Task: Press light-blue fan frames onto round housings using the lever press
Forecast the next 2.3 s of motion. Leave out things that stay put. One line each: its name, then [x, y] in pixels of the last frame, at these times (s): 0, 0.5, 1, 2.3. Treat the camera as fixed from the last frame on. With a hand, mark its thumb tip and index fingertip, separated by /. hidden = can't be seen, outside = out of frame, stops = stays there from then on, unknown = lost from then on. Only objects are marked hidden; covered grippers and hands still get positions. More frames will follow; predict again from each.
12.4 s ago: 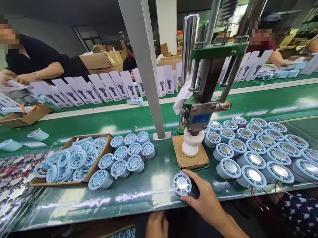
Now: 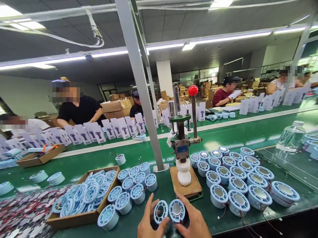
light-blue round housing with silver center: [177, 211] [179, 212] [174, 199] [186, 174]
press lever with red knob: [194, 109] [194, 109] [194, 109] [220, 124]
right hand: [183, 223]/[177, 197] [188, 218]/[181, 196] [193, 166]/[185, 154] [226, 123]/[214, 115]

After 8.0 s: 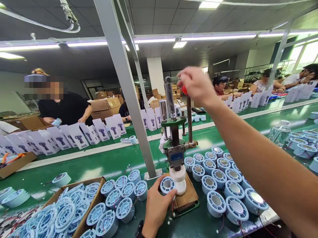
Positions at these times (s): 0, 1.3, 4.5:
light-blue round housing with silver center: [167, 186] [182, 186] hidden
press lever with red knob: [189, 109] [223, 152] [189, 107]
light-blue round housing with wires: hidden [143, 188] [184, 236]
left hand: [173, 190]/[169, 178] [142, 192]/[146, 177] outside/[154, 217]
right hand: [185, 78]/[179, 80] [240, 145]/[224, 135] outside/[177, 223]

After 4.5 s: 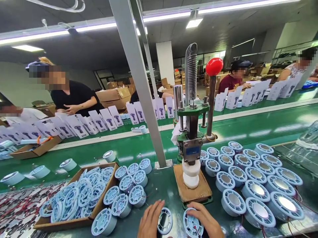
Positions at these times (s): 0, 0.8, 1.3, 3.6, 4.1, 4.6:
light-blue ring fan frame: [164, 221] [150, 231] [142, 226] stops
light-blue round housing with wires: [193, 223] [163, 206] [158, 203] [175, 218] stops
small silver disc: [164, 220] [150, 230] hidden hidden [207, 229] hidden
left hand: [167, 237]/[164, 203] [152, 237]/[148, 215] outside/[117, 233] unknown
right hand: [191, 234]/[188, 214] [167, 214]/[161, 197] [165, 208]/[161, 192] unknown

